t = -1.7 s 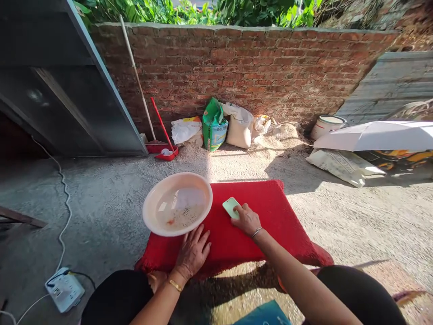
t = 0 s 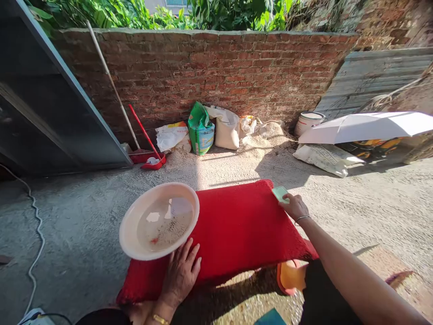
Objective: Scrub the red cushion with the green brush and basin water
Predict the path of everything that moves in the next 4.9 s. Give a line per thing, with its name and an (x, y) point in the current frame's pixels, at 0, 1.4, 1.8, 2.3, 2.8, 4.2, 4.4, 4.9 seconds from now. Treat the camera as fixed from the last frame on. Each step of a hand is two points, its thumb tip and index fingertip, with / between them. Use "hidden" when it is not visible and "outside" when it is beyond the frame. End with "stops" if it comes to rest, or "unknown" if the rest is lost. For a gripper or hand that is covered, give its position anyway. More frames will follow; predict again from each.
light green scrub brush: (281, 195) (229, 197) (245, 191) (304, 200) (295, 200) (301, 204) (255, 211) (240, 211)
right hand: (281, 201)/(284, 197) (229, 206)/(231, 200) (244, 200)/(245, 193) (301, 205)/(305, 206) (293, 207)/(295, 205) (297, 209)/(300, 210) (254, 218)/(257, 215) (234, 220)/(240, 214)

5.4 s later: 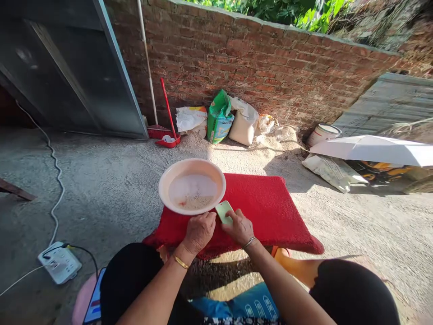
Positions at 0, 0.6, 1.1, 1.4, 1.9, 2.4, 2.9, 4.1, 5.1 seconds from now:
light green scrub brush: (226, 214) (220, 227) (317, 230) (270, 214) (318, 219) (256, 203) (302, 199) (257, 195) (332, 226)
left hand: (213, 217)/(215, 220) (218, 223)/(224, 218) (224, 225)/(227, 220) (231, 244)/(239, 225) (229, 240)/(238, 225) (229, 241)/(237, 225) (226, 239)/(238, 224) (229, 239)/(238, 224) (233, 244)/(238, 225)
right hand: (224, 222)/(228, 216) (219, 239)/(221, 230) (311, 234)/(316, 234) (270, 225)/(272, 218) (310, 223)/(314, 222) (257, 214)/(258, 206) (299, 204)/(301, 203) (257, 203)/(257, 197) (323, 228)/(328, 228)

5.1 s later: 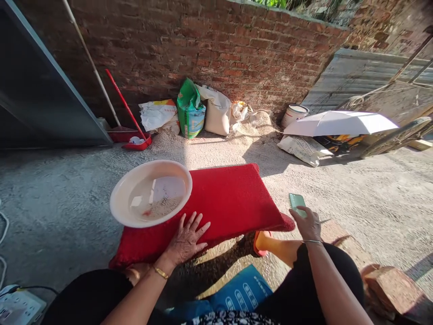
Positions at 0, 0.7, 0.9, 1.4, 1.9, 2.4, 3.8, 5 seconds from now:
light green scrub brush: (298, 205) (207, 216) (225, 205) (237, 219) (268, 222) (203, 239) (203, 242) (207, 214)
left hand: (207, 244)/(210, 224) (194, 229)/(194, 231) (192, 227)/(191, 231) (187, 224)/(186, 228) (186, 224)/(185, 229) (178, 232)/(183, 225) (189, 242)/(195, 230) (176, 237)/(183, 231)
right hand: (289, 209)/(295, 208) (208, 227)/(209, 216) (226, 215)/(227, 207) (235, 230)/(239, 222) (265, 231)/(268, 224) (202, 252)/(204, 241) (197, 247)/(201, 239) (205, 224)/(207, 214)

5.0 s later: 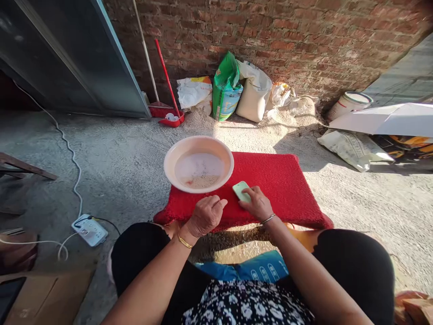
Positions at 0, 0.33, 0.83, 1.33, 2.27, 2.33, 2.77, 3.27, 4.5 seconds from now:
light green scrub brush: (243, 192) (278, 193) (304, 188) (289, 179) (299, 170) (300, 169) (234, 165) (312, 168) (297, 157)
left hand: (221, 205)/(227, 201) (229, 206)/(231, 201) (234, 209)/(233, 195) (233, 209)/(233, 196) (233, 209)/(233, 195) (233, 209)/(233, 195) (232, 209)/(233, 195) (230, 209)/(232, 195) (237, 221)/(248, 201)
right hand: (242, 201)/(243, 193) (270, 198)/(275, 192) (301, 195)/(303, 190) (282, 184)/(286, 180) unknown

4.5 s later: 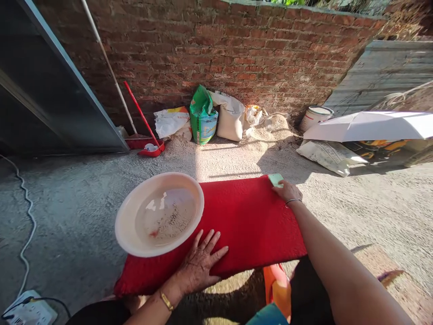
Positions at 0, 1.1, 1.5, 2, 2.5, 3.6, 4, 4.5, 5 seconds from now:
light green scrub brush: (276, 181) (273, 188) (243, 213) (222, 212) (293, 202) (255, 220) (264, 224) (213, 214) (310, 219)
left hand: (217, 278)/(228, 248) (219, 281)/(228, 248) (223, 282)/(228, 249) (221, 281)/(228, 249) (222, 281)/(228, 249) (212, 263)/(211, 242) (209, 261)/(208, 243) stops
right hand: (273, 187)/(278, 184) (271, 197)/(275, 194) (245, 224)/(246, 215) (223, 223)/(225, 215) (283, 206)/(291, 204) (252, 229)/(256, 223) (260, 237)/(265, 230) (210, 225)/(216, 218) (300, 221)/(308, 220)

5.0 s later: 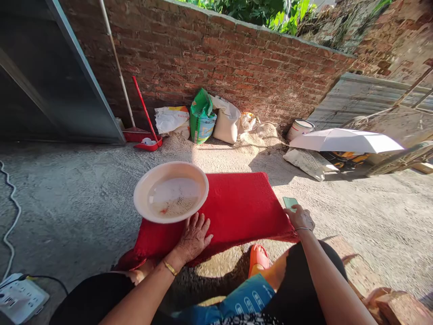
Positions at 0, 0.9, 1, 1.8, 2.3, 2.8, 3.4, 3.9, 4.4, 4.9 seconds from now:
light green scrub brush: (291, 205) (287, 210) (284, 212) (223, 212) (231, 201) (244, 192) (271, 197) (293, 202) (284, 208) (278, 181)
left hand: (211, 234)/(210, 221) (212, 241)/(218, 236) (215, 250)/(220, 245) (224, 276)/(227, 273) (215, 265)/(214, 264) (208, 235)/(211, 222) (197, 226)/(194, 217) (194, 226)/(193, 218) stops
right hand: (284, 206)/(290, 207) (282, 216)/(286, 214) (280, 217)/(284, 214) (220, 219)/(226, 219) (225, 210)/(232, 209) (242, 201)/(246, 197) (274, 205)/(275, 201) (294, 201)/(291, 204) (285, 209)/(285, 210) (278, 184)/(276, 186)

